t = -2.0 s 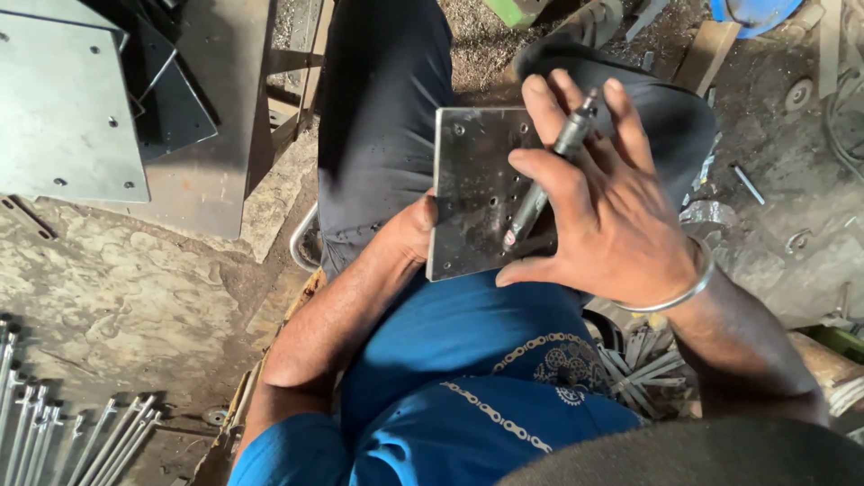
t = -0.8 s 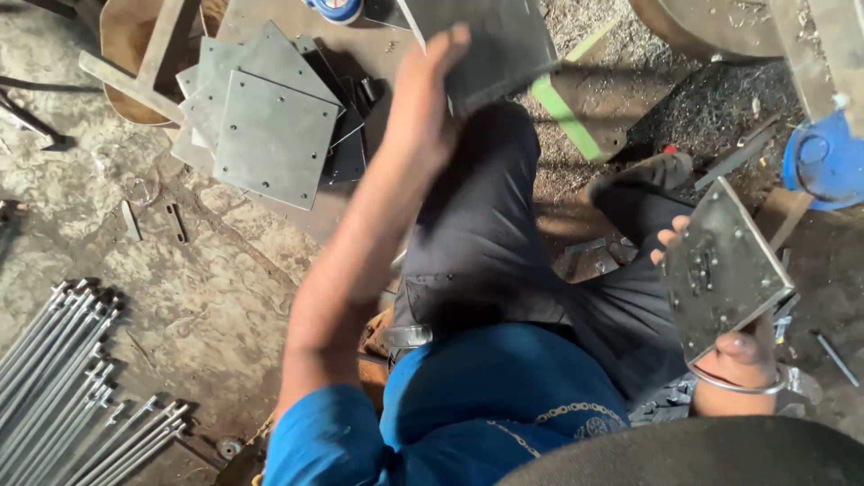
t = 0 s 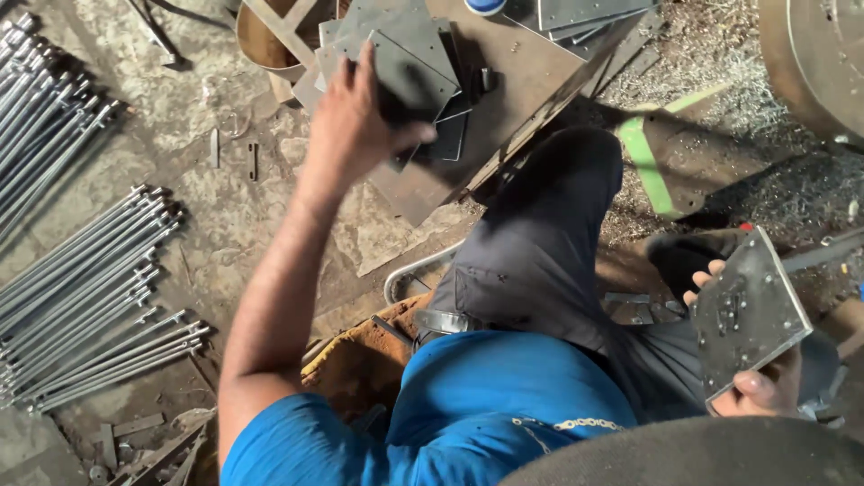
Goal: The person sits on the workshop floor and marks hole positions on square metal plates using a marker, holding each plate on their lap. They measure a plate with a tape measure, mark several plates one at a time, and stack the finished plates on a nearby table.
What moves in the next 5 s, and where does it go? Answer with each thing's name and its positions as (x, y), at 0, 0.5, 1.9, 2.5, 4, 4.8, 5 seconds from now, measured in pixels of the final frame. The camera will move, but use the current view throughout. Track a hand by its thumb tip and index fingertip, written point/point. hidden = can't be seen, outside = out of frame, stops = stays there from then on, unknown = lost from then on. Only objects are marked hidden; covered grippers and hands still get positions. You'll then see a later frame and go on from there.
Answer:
dark square metal template plate with center holes: (747, 313) (719, 293) (662, 312) (651, 309) (640, 293) (660, 304) (660, 303)
black and silver marker pen: hidden hidden (728, 323) (727, 321) (741, 324) (848, 470) (845, 442)
square gray metal plate with edge holes: (401, 88) (479, 157) (640, 315) (629, 313) hidden hidden hidden
left hand: (425, 127)/(366, 31) (455, 176)/(470, 151) (611, 309)/(686, 312) (604, 303)/(678, 311) (565, 270)/(655, 302) (600, 274)/(712, 310) (602, 276)/(718, 308)
right hand: (735, 367)/(750, 275) (670, 363)/(779, 276) (626, 366)/(717, 298) (624, 360)/(717, 294) (631, 380)/(728, 300) (774, 427)/(814, 374) (758, 398)/(767, 373)

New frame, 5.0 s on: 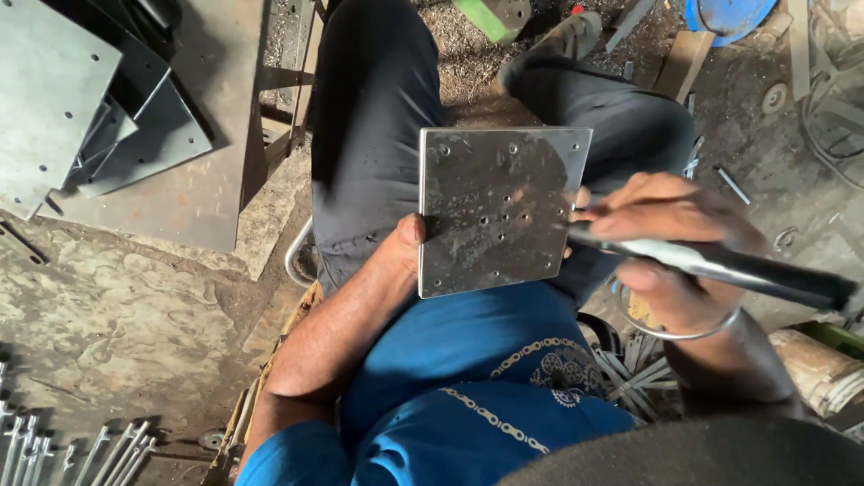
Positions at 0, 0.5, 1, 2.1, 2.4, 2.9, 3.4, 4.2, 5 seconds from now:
black and silver marker pen: (715, 263) (621, 237) (642, 237) (591, 261) (632, 251) (602, 266) (636, 255) (616, 267) (677, 262)
left hand: (417, 235)/(561, 165) (422, 235)/(517, 208) (430, 235)/(518, 201) (438, 226)/(524, 200) (430, 230)/(520, 213) (435, 232)/(519, 212) (435, 230)/(516, 211) (427, 231)/(513, 206) (421, 231)/(524, 196)
right hand: (626, 262)/(625, 225) (552, 227)/(574, 202) (566, 229)/(595, 205) (523, 242)/(557, 219) (563, 239)/(587, 218) (531, 240)/(570, 227) (564, 231)/(594, 216) (543, 256)/(569, 232) (601, 271)/(607, 241)

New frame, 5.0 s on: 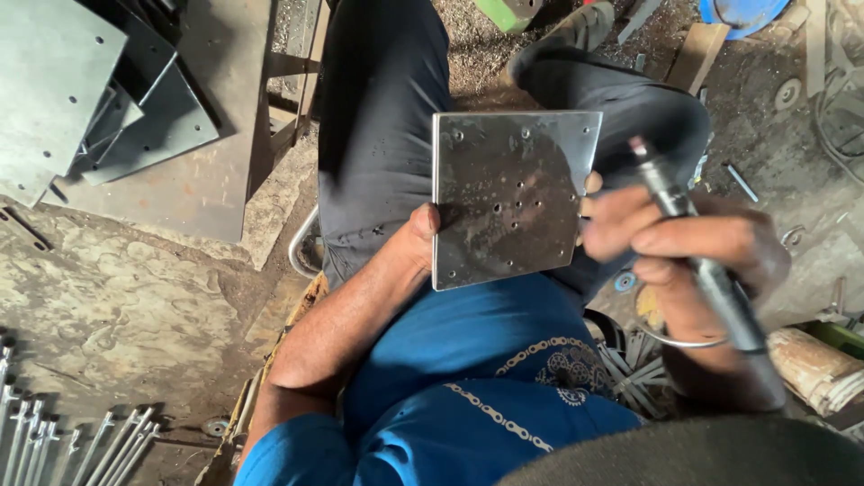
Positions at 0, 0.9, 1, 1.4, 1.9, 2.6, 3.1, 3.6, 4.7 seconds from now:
dark square metal template plate with center holes: (514, 198) (737, 139) (738, 140) (714, 157) (678, 141) (615, 159) (618, 167) (659, 174) (793, 176)
square gray metal plate with edge holes: hidden (485, 191) (478, 186) outside outside outside stops
square gray metal plate with edge holes: (43, 84) (43, 84) (43, 84) (43, 84) (43, 84) (31, 71) (69, 71) (386, 116) (467, 137)
left hand: (429, 220)/(534, 183) (387, 198)/(546, 156) (371, 203)/(538, 149) outside outside (160, 129)/outside (36, 194)/outside (265, 134)/(443, 65) (346, 94)/(485, 49)
right hand: (620, 264)/(626, 232) (791, 259)/(709, 72) (818, 262)/(728, 66) (769, 248)/(686, 101) (731, 229)/(655, 82) (661, 248)/(587, 89) (672, 239)/(585, 71) (710, 257)/(639, 91) (850, 298)/(762, 89)

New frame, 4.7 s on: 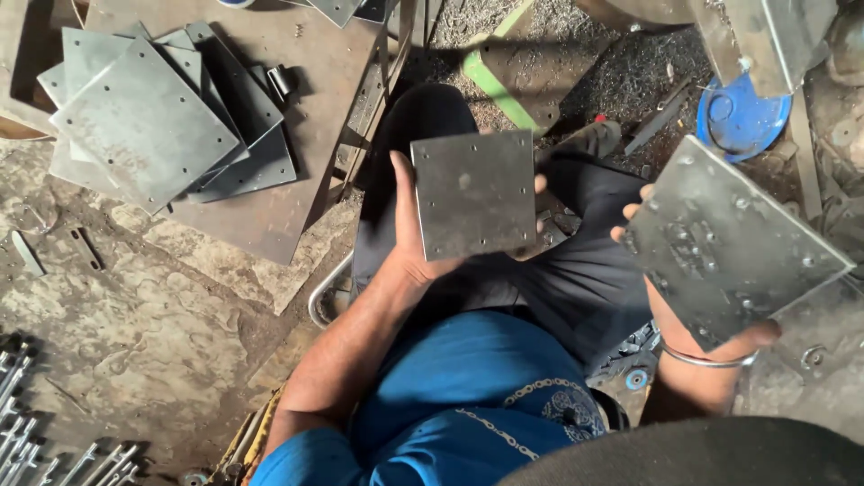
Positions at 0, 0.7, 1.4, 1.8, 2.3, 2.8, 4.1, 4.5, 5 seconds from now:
dark square metal template plate with center holes: (729, 243) (518, 235) (538, 252) (538, 257) (537, 250) (565, 239) (511, 253) (510, 263) (515, 268)
black and silver marker pen: hidden (569, 220) (590, 230) (589, 234) (589, 223) (610, 213) (699, 290) (643, 273) (610, 279)
square gray metal plate with edge holes: (475, 194) (509, 234) (523, 247) (526, 253) (522, 248) (553, 229) hidden hidden hidden
left hand: (383, 151)/(495, 130) (467, 183)/(548, 191) (514, 261)/(548, 210) (515, 264)/(557, 206) (516, 267)/(560, 195) (563, 282)/(550, 170) (452, 250)/(561, 226) (444, 261)/(530, 245) (441, 272)/(513, 261)
right hand: (774, 338)/(706, 179) (508, 299)/(548, 209) (526, 316)/(572, 220) (528, 314)/(568, 223) (532, 306)/(568, 216) (532, 318)/(582, 220) (651, 296)/(641, 262) (584, 267)/(597, 241) (552, 261)/(577, 242)

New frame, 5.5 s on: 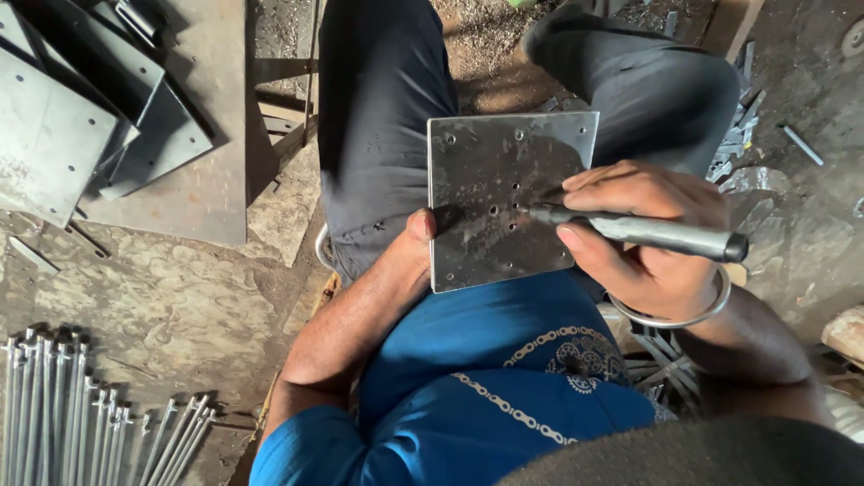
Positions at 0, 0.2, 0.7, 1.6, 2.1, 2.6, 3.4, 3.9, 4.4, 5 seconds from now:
dark square metal template plate with center holes: (510, 201) (513, 205) (520, 203) (508, 202) (508, 199) (509, 199) (510, 194) (500, 203) (711, 181) (705, 157)
black and silver marker pen: (639, 231) (619, 237) (639, 234) (677, 224) (645, 225) (660, 222) (601, 261) (544, 181) hidden hidden
square gray metal plate with edge holes: hidden hidden hidden hidden hidden hidden hidden hidden (484, 195) (395, 139)
left hand: (429, 225)/(524, 193) (428, 226)/(526, 196) (434, 230)/(532, 198) (435, 234)/(526, 192) (433, 228)/(521, 194) (433, 228)/(514, 198) (433, 225)/(531, 187) (435, 230)/(529, 181) (391, 208)/(548, 161) (296, 188)/(406, 89)
right hand: (563, 224)/(584, 196) (547, 228)/(571, 202) (558, 232)/(582, 197) (596, 214)/(613, 193) (570, 210)/(593, 188) (572, 219)/(602, 196) (520, 239)/(565, 226) (510, 293)/(523, 169) (702, 139)/(679, 49) (737, 264)/(692, 87)

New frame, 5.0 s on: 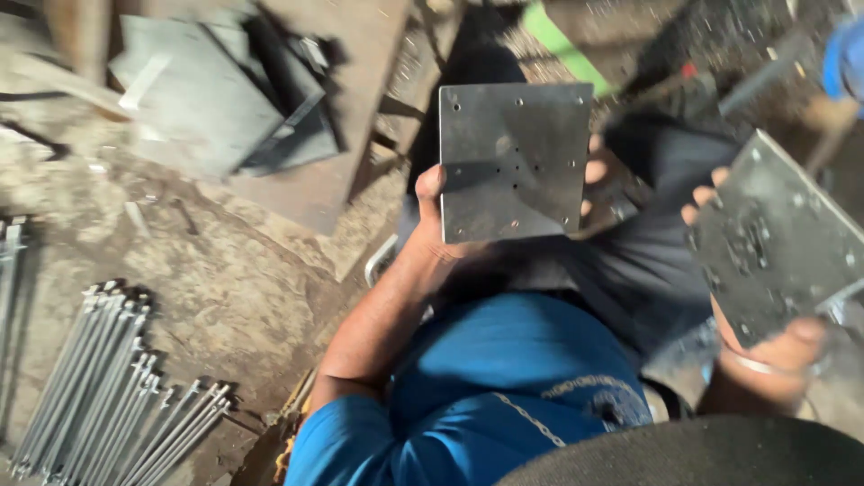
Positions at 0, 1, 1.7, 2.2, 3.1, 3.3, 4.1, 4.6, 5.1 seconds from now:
dark square metal template plate with center holes: (772, 236) (746, 237) (690, 224) (675, 225) (604, 228) (603, 233) (829, 237) (791, 250) (825, 262)
square gray metal plate with edge holes: (516, 162) outside outside outside outside hidden hidden hidden hidden
square gray metal plate with edge holes: (200, 105) (200, 105) (276, 129) (293, 137) (589, 224) (590, 230) (576, 233) (575, 211) (584, 171)
right hand: (794, 326)/(766, 183) (760, 300)/(706, 173) (723, 289)/(670, 166) (699, 284)/(657, 170) (577, 301)/(650, 203) (575, 307)/(642, 208) outside/(806, 153) (798, 319)/(790, 179) (846, 348)/(816, 184)

